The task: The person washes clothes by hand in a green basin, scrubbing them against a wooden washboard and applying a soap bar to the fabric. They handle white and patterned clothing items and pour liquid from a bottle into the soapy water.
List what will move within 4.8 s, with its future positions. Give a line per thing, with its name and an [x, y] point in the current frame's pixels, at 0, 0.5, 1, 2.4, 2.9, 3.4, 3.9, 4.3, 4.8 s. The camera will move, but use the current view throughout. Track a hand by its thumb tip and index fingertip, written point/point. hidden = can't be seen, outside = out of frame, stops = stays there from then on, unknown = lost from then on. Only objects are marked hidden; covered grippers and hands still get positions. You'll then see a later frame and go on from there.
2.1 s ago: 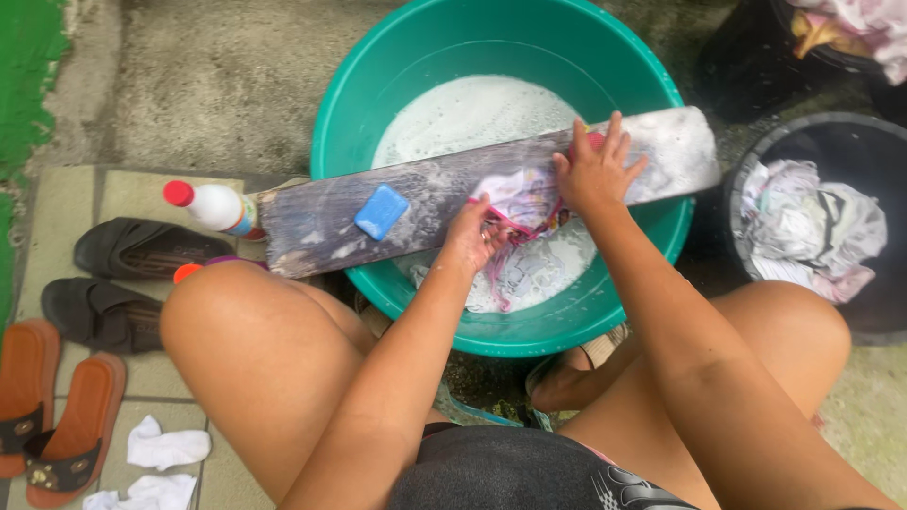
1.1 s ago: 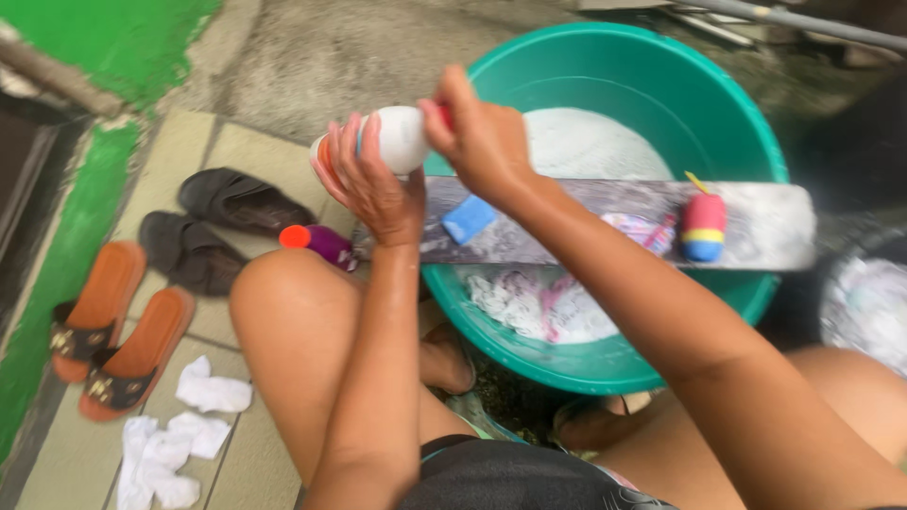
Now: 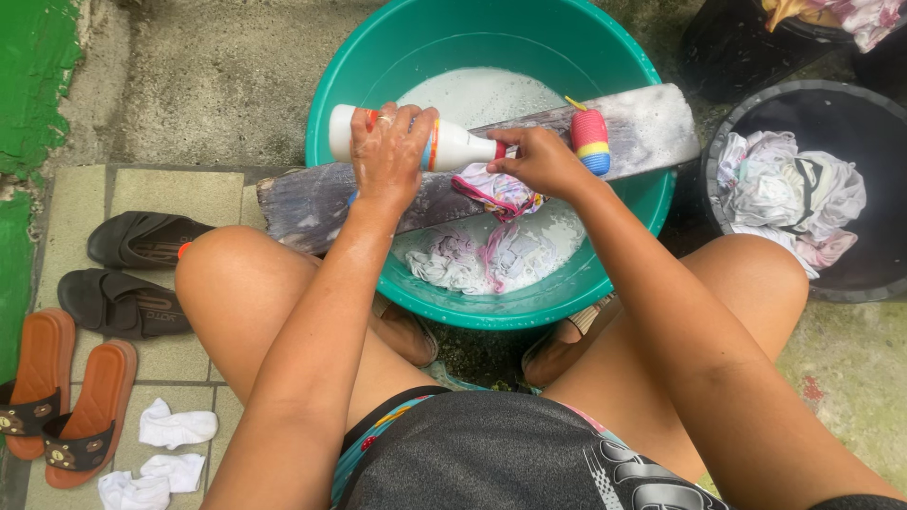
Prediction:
white bottle with red cap: [418, 142] [257, 104] hidden [194, 205] stops
blue soap bar: [353, 197] [353, 197] [353, 197] [475, 191] [498, 196] [531, 190] [539, 201] [544, 209] [551, 219]
patterned underwear with pink trim: [497, 190] [497, 190] [497, 190] [500, 171] [502, 174] [476, 205] [508, 234] [495, 226] [472, 196]
left hand: [404, 148]/[430, 112] [283, 103]/[232, 82] [222, 192]/[229, 197] [469, 191]/[470, 204] [488, 180]/[498, 191] [495, 153]/[530, 183] [529, 192]/[545, 203] [547, 188]/[551, 189] [469, 168]/[487, 168]
right hand: [489, 171]/[486, 137] [242, 78]/[266, 66] [176, 199]/[175, 183] [474, 198]/[486, 191] [490, 211]/[493, 196] [527, 176]/[530, 160] [546, 180]/[529, 176] [543, 182]/[511, 181] [522, 221]/[533, 200]

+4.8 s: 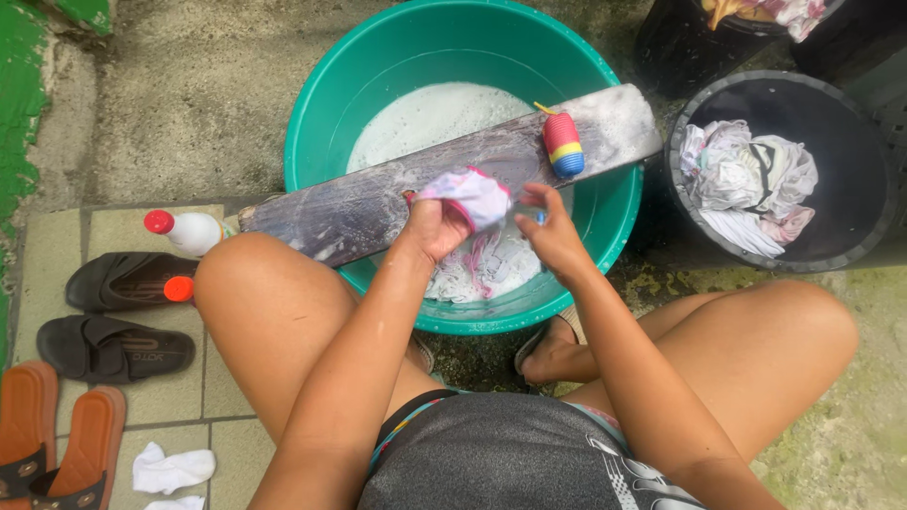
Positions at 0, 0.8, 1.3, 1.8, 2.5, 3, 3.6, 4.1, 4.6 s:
blue soap bar: [539, 218] [513, 234] [499, 242] [473, 225] [433, 200] [423, 196] [411, 191] stops
patterned underwear with pink trim: [466, 197] [480, 221] [508, 176] [481, 199] [384, 183] [480, 179] [509, 177] [505, 173] [501, 168]
left hand: [457, 178]/[474, 176] [488, 195]/[512, 188] [482, 176]/[511, 165] [460, 198]/[469, 200] [366, 161]/[360, 150] [419, 132]/[442, 137] [484, 140]/[509, 154] [479, 174]/[497, 189] [494, 161]/[507, 174]
right hand: [511, 223]/[520, 203] [488, 174]/[484, 165] [512, 176]/[492, 177] [479, 195]/[463, 206] [434, 150]/[417, 164] [487, 176]/[490, 162] [537, 160]/[542, 186] [504, 146]/[501, 170] [489, 169]/[498, 187]

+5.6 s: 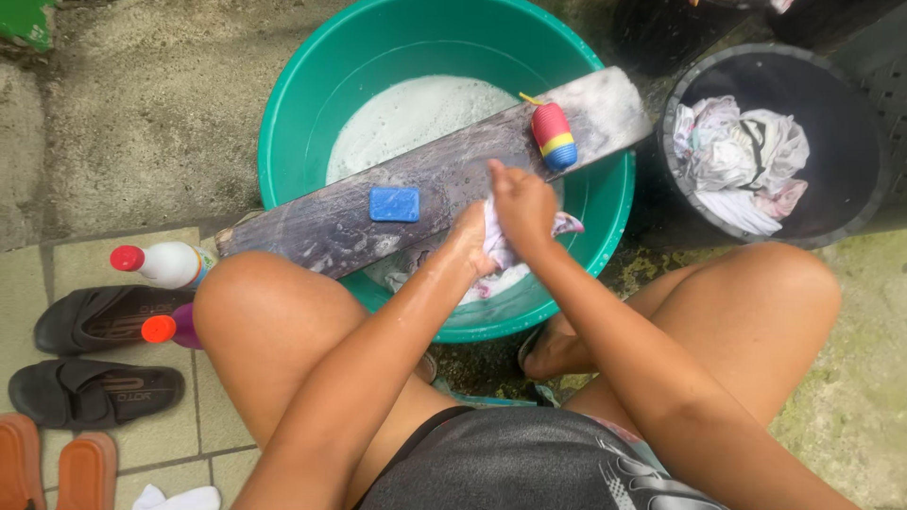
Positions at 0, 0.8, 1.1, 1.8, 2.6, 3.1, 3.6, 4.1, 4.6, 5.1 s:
pink, yellow and blue scrubber: [553, 136] [545, 122] [469, 155] [501, 117] [447, 193] [449, 197] [446, 194] [526, 148] [443, 191] [514, 130]
patterned underwear with pink trim: [510, 234] [488, 168] [486, 171] [470, 176] [491, 164] [492, 160] [496, 162] [481, 173] [494, 153] [474, 168]
left hand: [486, 197]/[497, 215] [455, 177]/[458, 181] [437, 194]/[440, 194] [439, 218]/[427, 203] [441, 242]/[438, 227] [436, 239]/[430, 204] [439, 240]/[433, 210] [437, 228]/[439, 208] [407, 198]/[408, 176] [442, 177]/[442, 173]
right hand: [497, 163]/[500, 193] [520, 129]/[538, 88] [485, 162]/[473, 140] [495, 145]/[478, 113] [460, 203]/[433, 182] [492, 152]/[485, 132] [466, 177]/[461, 161] [515, 154]/[518, 136] [466, 186]/[455, 156] [491, 150]/[491, 129]

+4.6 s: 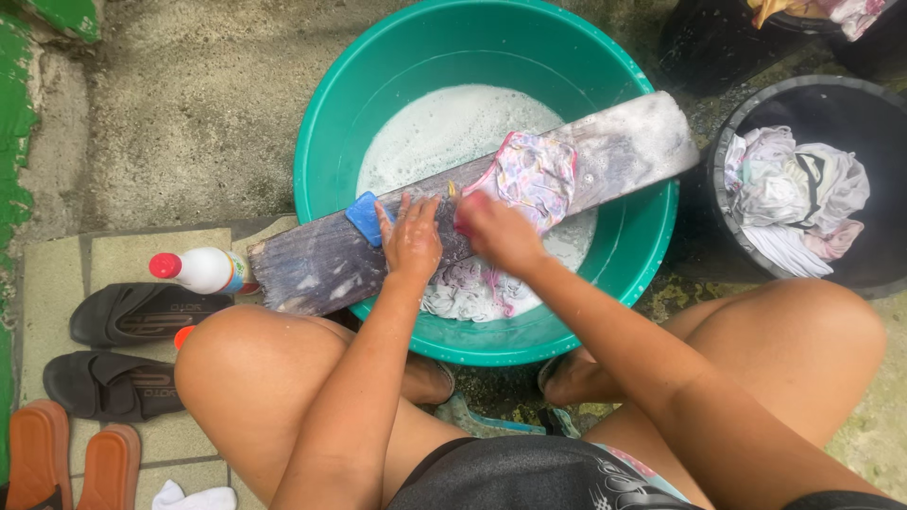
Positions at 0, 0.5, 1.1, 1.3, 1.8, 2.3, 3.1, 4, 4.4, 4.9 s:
pink, yellow and blue scrubber: [469, 218] [546, 159] [562, 188] [561, 200] [555, 189] [495, 211] [495, 205] [562, 148] [534, 196] [520, 195]
patterned underwear with pink trim: [524, 181] [501, 194] [515, 220] [482, 218] [517, 153] [515, 190] [510, 195] [499, 206] stops
left hand: [431, 222]/[434, 200] [467, 200]/[468, 196] [514, 201]/[503, 185] [504, 188]/[493, 190] [455, 174]/[463, 159] [474, 233]/[468, 218] [465, 259]/[455, 256] [464, 262]/[455, 265] [456, 236]/[448, 237] [438, 237]/[445, 240]
right hand: [492, 213]/[483, 182] [521, 177]/[522, 156] [586, 210]/[507, 163] [583, 239]/[503, 182] [574, 235]/[544, 158] [508, 201]/[503, 183] [489, 219]/[474, 187] [534, 159]/[539, 136] [533, 205]/[542, 176] [498, 209]/[501, 190]

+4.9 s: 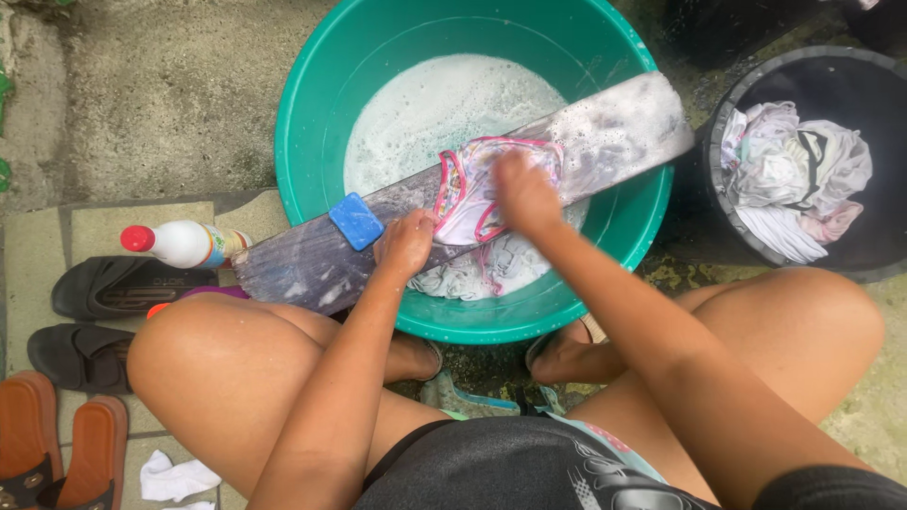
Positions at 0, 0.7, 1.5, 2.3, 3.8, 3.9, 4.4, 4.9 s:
pink, yellow and blue scrubber: [512, 173] [510, 195] [454, 200] [518, 147] [508, 239] [504, 245] [618, 115] [558, 118]
patterned underwear with pink trim: [489, 187] [465, 182] [507, 200] [476, 204] [491, 198] [496, 198] [556, 179] [473, 193]
left hand: [427, 215]/[435, 219] [464, 196]/[467, 188] [465, 232]/[449, 190] [468, 235]/[437, 185] [463, 221]/[457, 171] [462, 206]/[454, 175] [506, 190]/[513, 189] [423, 226]/[415, 211]
right hand: [489, 187]/[492, 167] [517, 220]/[469, 192] [473, 187]/[478, 143] [505, 165]/[507, 141] [494, 237]/[527, 194] [489, 242]/[514, 210] [597, 123]/[611, 72] [521, 147]/[522, 119]

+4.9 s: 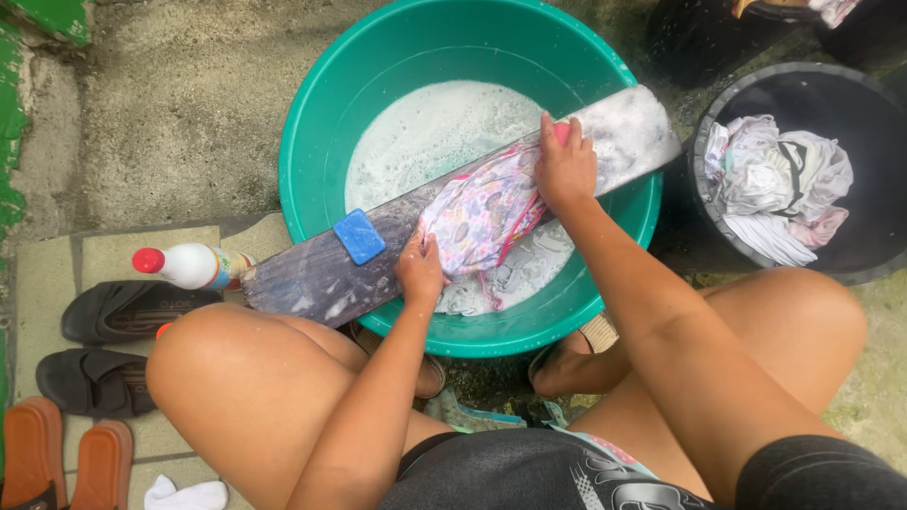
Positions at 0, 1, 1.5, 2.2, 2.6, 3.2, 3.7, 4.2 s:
pink, yellow and blue scrubber: [561, 142] [526, 207] [595, 167] [530, 217] [552, 239] [466, 172] [490, 202] [550, 165]
patterned underwear with pink trim: [480, 213] [488, 231] [537, 247] [519, 221] [501, 238] [526, 207] [520, 208] [514, 208]
left hand: [433, 245]/[425, 231] [496, 220]/[502, 192] [483, 234]/[478, 226] [464, 237]/[456, 232] [503, 230]/[495, 227] [462, 223]/[444, 208] [465, 242]/[453, 231] [504, 222]/[493, 226]
right hand: [526, 169]/[526, 143] [539, 233]/[492, 169] [579, 189]/[571, 151] [517, 221]/[512, 195] [567, 272]/[525, 217] [463, 190]/[469, 149] [515, 196]/[513, 181] [542, 180]/[550, 138]

